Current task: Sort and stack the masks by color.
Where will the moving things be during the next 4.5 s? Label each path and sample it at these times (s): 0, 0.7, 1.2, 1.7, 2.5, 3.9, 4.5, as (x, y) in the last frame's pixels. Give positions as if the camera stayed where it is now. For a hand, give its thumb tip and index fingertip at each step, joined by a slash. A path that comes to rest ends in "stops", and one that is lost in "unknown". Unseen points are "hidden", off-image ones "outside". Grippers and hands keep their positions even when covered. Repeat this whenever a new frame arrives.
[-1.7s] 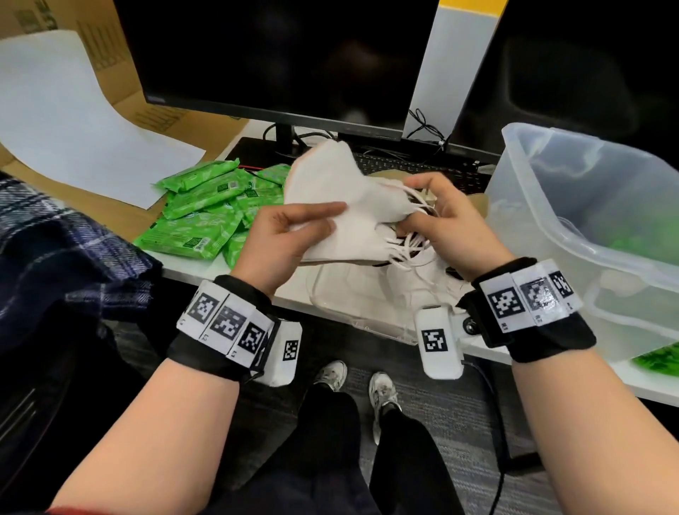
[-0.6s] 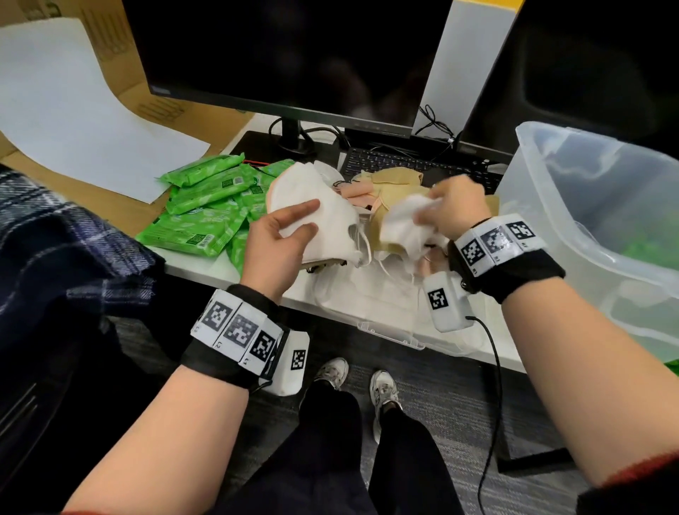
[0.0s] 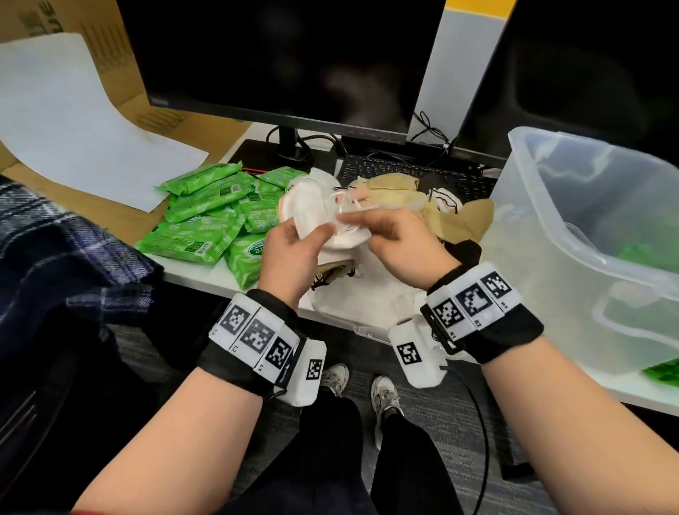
stack of folded face masks: (316, 223) (306, 223) (305, 228) (337, 231) (338, 237) (331, 231) (340, 252)
white face mask: (327, 216) (327, 237) (321, 244) hidden hidden hidden hidden
white face mask: hidden (372, 270) (388, 230) (354, 233) (364, 232) (408, 226) (351, 229)
left hand: (337, 221)/(339, 218) (311, 234)/(265, 167) (298, 226)/(310, 214) (356, 220)/(353, 226) (332, 231)/(349, 228) (332, 247)/(327, 216) (347, 249)/(364, 239)
right hand: (368, 241)/(331, 216) (374, 298)/(382, 258) (399, 228)/(405, 233) (356, 232)/(355, 238) (355, 209)/(351, 214) (440, 208)/(401, 205) (360, 234)/(368, 233)

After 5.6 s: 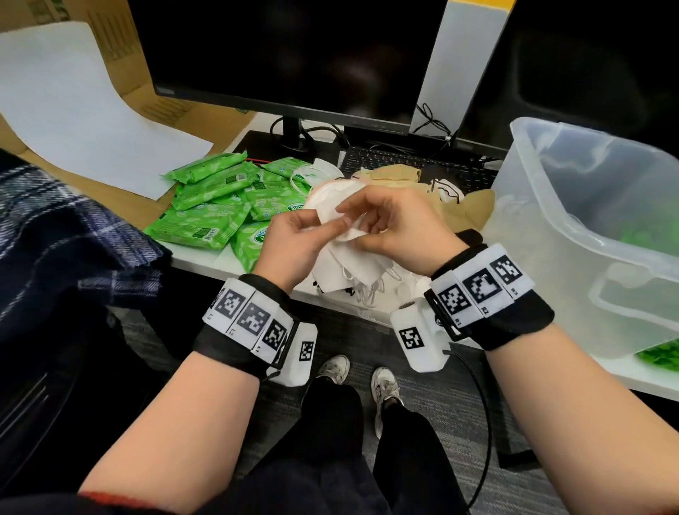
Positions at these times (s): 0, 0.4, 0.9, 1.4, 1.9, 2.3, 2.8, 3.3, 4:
stack of folded face masks: (342, 239) (350, 239) (338, 248) (345, 235) (345, 233) (347, 233) (342, 228) (354, 223) (355, 224)
white face mask: (352, 236) (365, 236) (371, 166) (361, 250) (367, 247) (365, 244) (379, 237) (362, 234) (359, 235)
left hand: (348, 215)/(344, 233) (354, 239)/(357, 225) (284, 172)/(341, 228) (351, 236)/(350, 218) (356, 241)/(356, 215) (360, 243)/(350, 185) (340, 230)/(342, 195) (354, 230)/(352, 198) (344, 216)/(352, 221)
right hand: (346, 243)/(335, 213) (355, 233)/(354, 201) (372, 185)/(390, 180) (359, 219)/(351, 206) (362, 220)/(381, 214) (357, 225)/(374, 212) (377, 221)/(383, 183) (352, 228)/(370, 190) (359, 204)/(356, 222)

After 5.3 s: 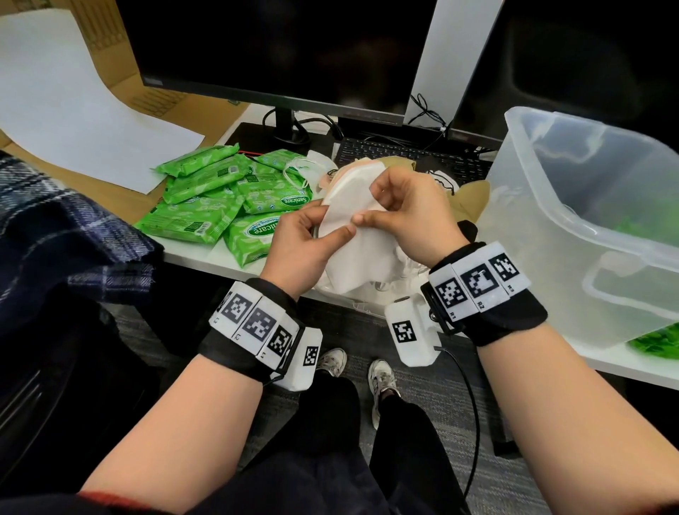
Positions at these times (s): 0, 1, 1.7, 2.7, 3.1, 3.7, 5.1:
stack of folded face masks: (352, 221) (358, 212) (347, 209) (332, 206) (353, 223) (375, 207) (324, 197)
white face mask: (358, 231) (362, 208) (349, 207) (335, 206) (353, 223) (375, 207) (324, 195)
left hand: (355, 226)/(358, 207) (340, 199)/(354, 204) (334, 215)/(331, 174) (327, 217)/(331, 189) (340, 222)/(344, 169) (354, 201)/(303, 160) (319, 198)/(320, 186)
right hand: (347, 217)/(371, 200) (371, 197)/(385, 184) (367, 214)/(386, 194) (370, 216)/(377, 248) (351, 231)/(355, 199) (367, 241)/(382, 187) (378, 208)/(393, 213)

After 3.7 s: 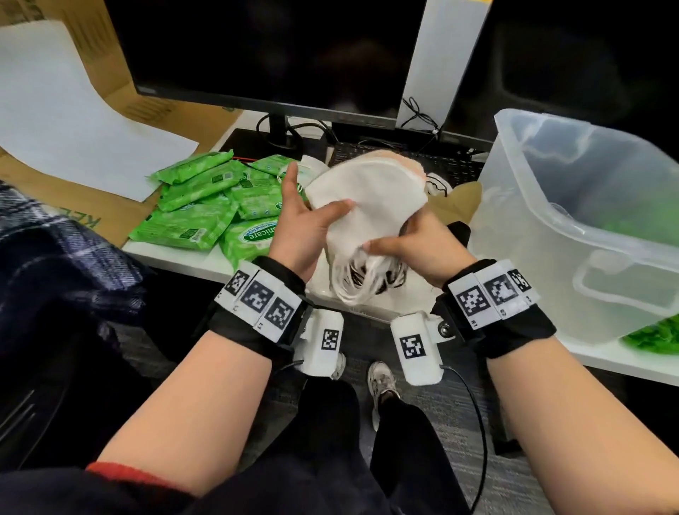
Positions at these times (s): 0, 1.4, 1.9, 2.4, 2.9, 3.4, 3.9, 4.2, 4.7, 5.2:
stack of folded face masks: (368, 210) (317, 201) (315, 198) (311, 193) (280, 182) (299, 189) (303, 198) (308, 199) (332, 205) (323, 204)
white face mask: (368, 210) (317, 199) (315, 196) (311, 191) (280, 180) (300, 188) (304, 197) (310, 198) hidden hidden
tan face mask with black ear loops: hidden hidden hidden hidden (377, 208) (376, 218) (380, 215) (391, 196) (362, 201) (356, 208)
left hand: (347, 205)/(296, 166) (313, 203)/(313, 191) (320, 201)/(322, 189) (307, 193)/(309, 175) (278, 188)/(286, 161) (298, 200)/(304, 170) (299, 207)/(306, 175) (317, 198)/(321, 187) (347, 217)/(340, 175) (336, 214)/(342, 190)
right hand: (361, 245)/(375, 191) (371, 212)/(386, 216) (357, 210)/(379, 155) (360, 216)/(359, 203) (372, 215)/(373, 181) (387, 223)/(357, 186) (383, 196)/(376, 191) (398, 162)/(384, 168) (370, 192)/(368, 118) (380, 183)/(376, 181)

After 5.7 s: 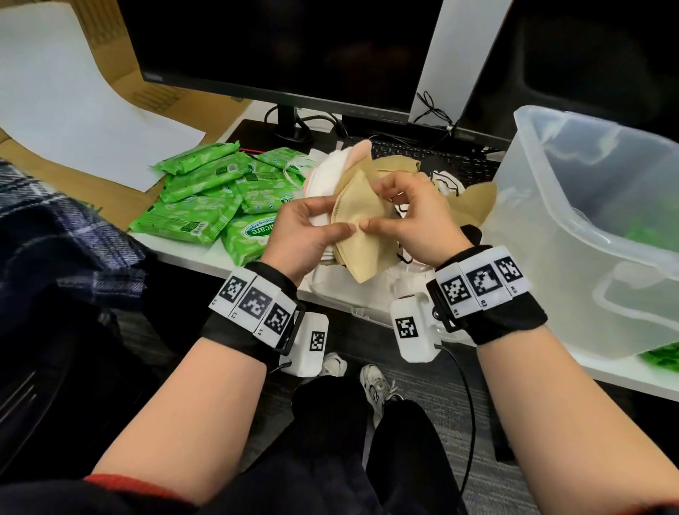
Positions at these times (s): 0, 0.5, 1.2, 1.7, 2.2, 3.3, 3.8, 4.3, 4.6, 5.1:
stack of folded face masks: (334, 207) (339, 203) (337, 205) (338, 208) (327, 216) (354, 221) (370, 189) (366, 187) (356, 193) (336, 190)
tan face mask with black ear loops: (364, 223) (368, 213) (360, 225) (367, 217) (371, 207) (360, 228) (370, 193) (366, 185) (356, 193) (334, 190)
left hand: (352, 228)/(349, 201) (354, 221)/(351, 199) (351, 231)/(349, 172) (345, 215)/(352, 196) (312, 191)/(335, 194) (343, 240)/(345, 158) (344, 162)/(296, 156) (341, 212)/(332, 126) (354, 203)/(356, 191) (335, 201)/(337, 184)
right hand: (358, 222)/(368, 194) (356, 208)/(378, 177) (356, 219)/(361, 183) (364, 205)/(378, 155) (375, 188)/(385, 174) (352, 212)/(376, 163) (355, 190)/(379, 172) (406, 204)/(435, 157) (400, 219)/(416, 172) (397, 225)/(401, 183)

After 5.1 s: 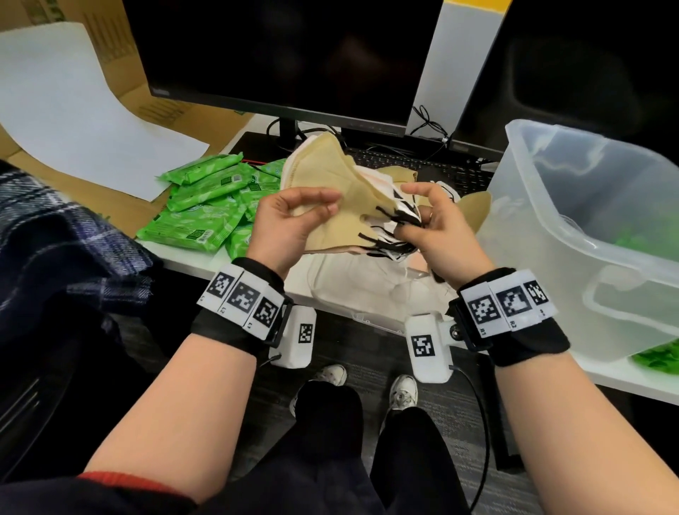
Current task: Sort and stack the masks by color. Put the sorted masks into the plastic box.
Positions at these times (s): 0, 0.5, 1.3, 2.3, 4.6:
stack of folded face masks: (337, 199) (372, 227) (386, 221) (410, 151) (523, 251)
tan face mask with black ear loops: (335, 199) (372, 230) (385, 227) (410, 154) (513, 241)
left hand: (337, 209)/(339, 193) (370, 241)/(386, 186) (391, 236)/(393, 184) (429, 47)/(429, 16) unknown
right hand: (396, 232)/(399, 192) (386, 210)/(402, 182) (441, 178)/(422, 202) (443, 32)/(455, 24) unknown

